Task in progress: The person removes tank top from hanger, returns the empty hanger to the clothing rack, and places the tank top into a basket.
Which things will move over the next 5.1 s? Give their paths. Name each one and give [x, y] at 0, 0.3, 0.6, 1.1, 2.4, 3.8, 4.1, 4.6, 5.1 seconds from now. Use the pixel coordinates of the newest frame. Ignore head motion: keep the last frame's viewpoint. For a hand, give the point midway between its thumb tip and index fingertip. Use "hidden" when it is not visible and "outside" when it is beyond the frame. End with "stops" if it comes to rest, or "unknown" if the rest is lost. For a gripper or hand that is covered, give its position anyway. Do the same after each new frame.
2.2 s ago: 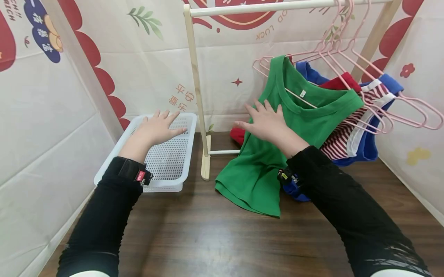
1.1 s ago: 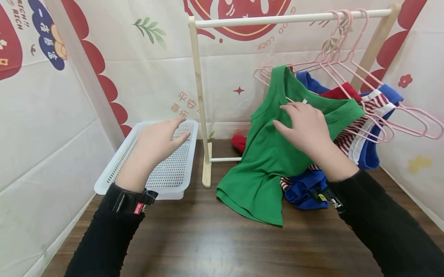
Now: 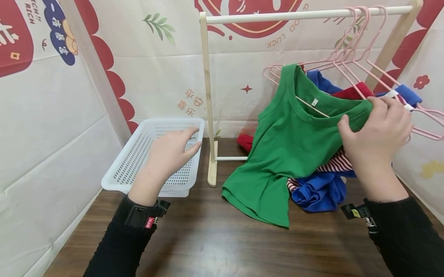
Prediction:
green tank top: [293, 146] [293, 146] [291, 144] [290, 143] [284, 142] [286, 151] [286, 153] [282, 154] [273, 162]
pink wire hanger: [333, 77] [333, 77] [331, 76] [329, 75] [313, 68] [320, 80] [320, 85] [315, 91] [300, 104]
right hand: [368, 104] [378, 107] [374, 110] [372, 115] [358, 102] [364, 119] [363, 124] [358, 130] [349, 133]

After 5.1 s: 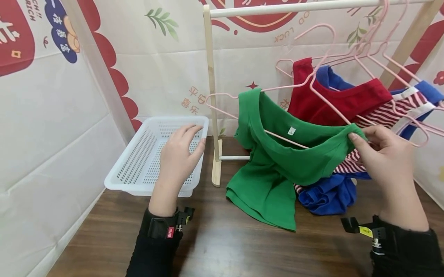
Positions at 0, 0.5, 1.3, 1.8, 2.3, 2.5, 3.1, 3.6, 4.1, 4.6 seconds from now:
green tank top: [279, 165] [272, 182] [267, 182] [267, 184] [268, 184] [269, 183] [268, 179] [267, 177] [267, 176] [267, 173]
pink wire hanger: [309, 102] [271, 135] [262, 133] [271, 139] [284, 140] [289, 138] [297, 135] [301, 133] [302, 131] [304, 127]
left hand: [209, 132] [220, 132] [220, 151] [226, 154] [232, 156] [229, 153] [219, 148] [216, 147] [215, 143] [213, 136]
right hand: [362, 133] [337, 145] [334, 147] [324, 145] [324, 145] [330, 142] [337, 138] [340, 137] stops

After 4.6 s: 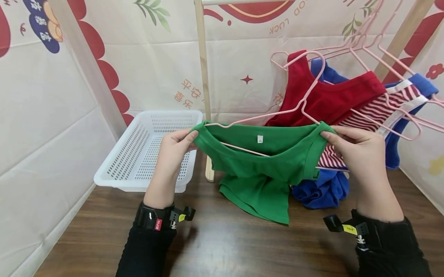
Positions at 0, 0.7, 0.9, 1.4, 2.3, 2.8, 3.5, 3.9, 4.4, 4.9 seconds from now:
green tank top: [261, 168] [258, 166] [258, 166] [257, 166] [261, 166] [270, 171] stops
pink wire hanger: [299, 122] [293, 121] [293, 121] [293, 121] [296, 115] [292, 120] [281, 133] [271, 131] [246, 118] [229, 111]
left hand: [206, 131] [200, 127] [199, 126] [200, 128] [206, 133] [199, 122] [206, 145] [194, 137] [171, 130] [157, 128]
right hand: [334, 129] [326, 130] [327, 129] [325, 129] [327, 127] [325, 130] [318, 137] [310, 141] [311, 140] [320, 135]

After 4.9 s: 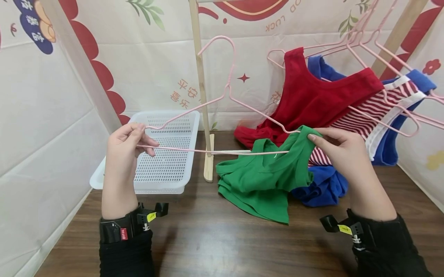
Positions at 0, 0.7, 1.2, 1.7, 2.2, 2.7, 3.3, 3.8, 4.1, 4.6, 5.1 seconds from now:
green tank top: [268, 174] [267, 176] [263, 184] stops
pink wire hanger: [227, 110] [219, 106] [222, 106] [230, 112] [249, 119] [283, 107] [297, 82] [295, 60] [283, 49] [272, 55] [267, 64]
left hand: [154, 129] [149, 128] [149, 128] [149, 129] [172, 130] [171, 129] [192, 134] [202, 136] [205, 138] [212, 141] [212, 142]
right hand: [319, 133] [321, 134] [317, 123] [301, 138] [319, 150] [362, 140] [370, 122] [361, 101] [349, 89] [335, 89] [329, 98]

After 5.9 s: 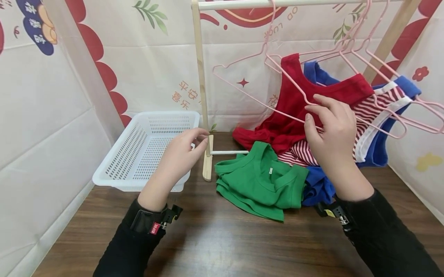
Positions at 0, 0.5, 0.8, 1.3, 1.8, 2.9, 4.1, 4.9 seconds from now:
green tank top: [262, 181] [262, 181] [262, 181] [262, 181] [262, 181] [256, 185] [222, 171] [230, 175]
left hand: [215, 137] [226, 143] [236, 153] [240, 164] [239, 178] [231, 181] [220, 135] [250, 171]
right hand: [315, 108] [288, 131] [274, 156] [271, 167] [271, 172] [274, 172] [279, 161] [272, 166]

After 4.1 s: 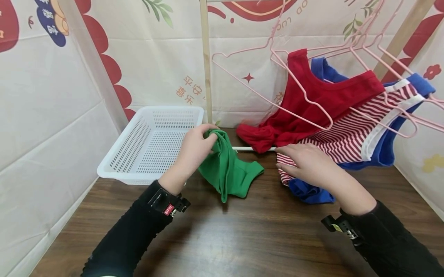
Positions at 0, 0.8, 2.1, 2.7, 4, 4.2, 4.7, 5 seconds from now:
green tank top: [228, 167] [235, 171] [234, 165] [237, 156] [186, 136] [176, 135] [176, 149] [178, 155]
left hand: [225, 131] [254, 168] [245, 173] [234, 149] [177, 127] [166, 127] [167, 141] [174, 148]

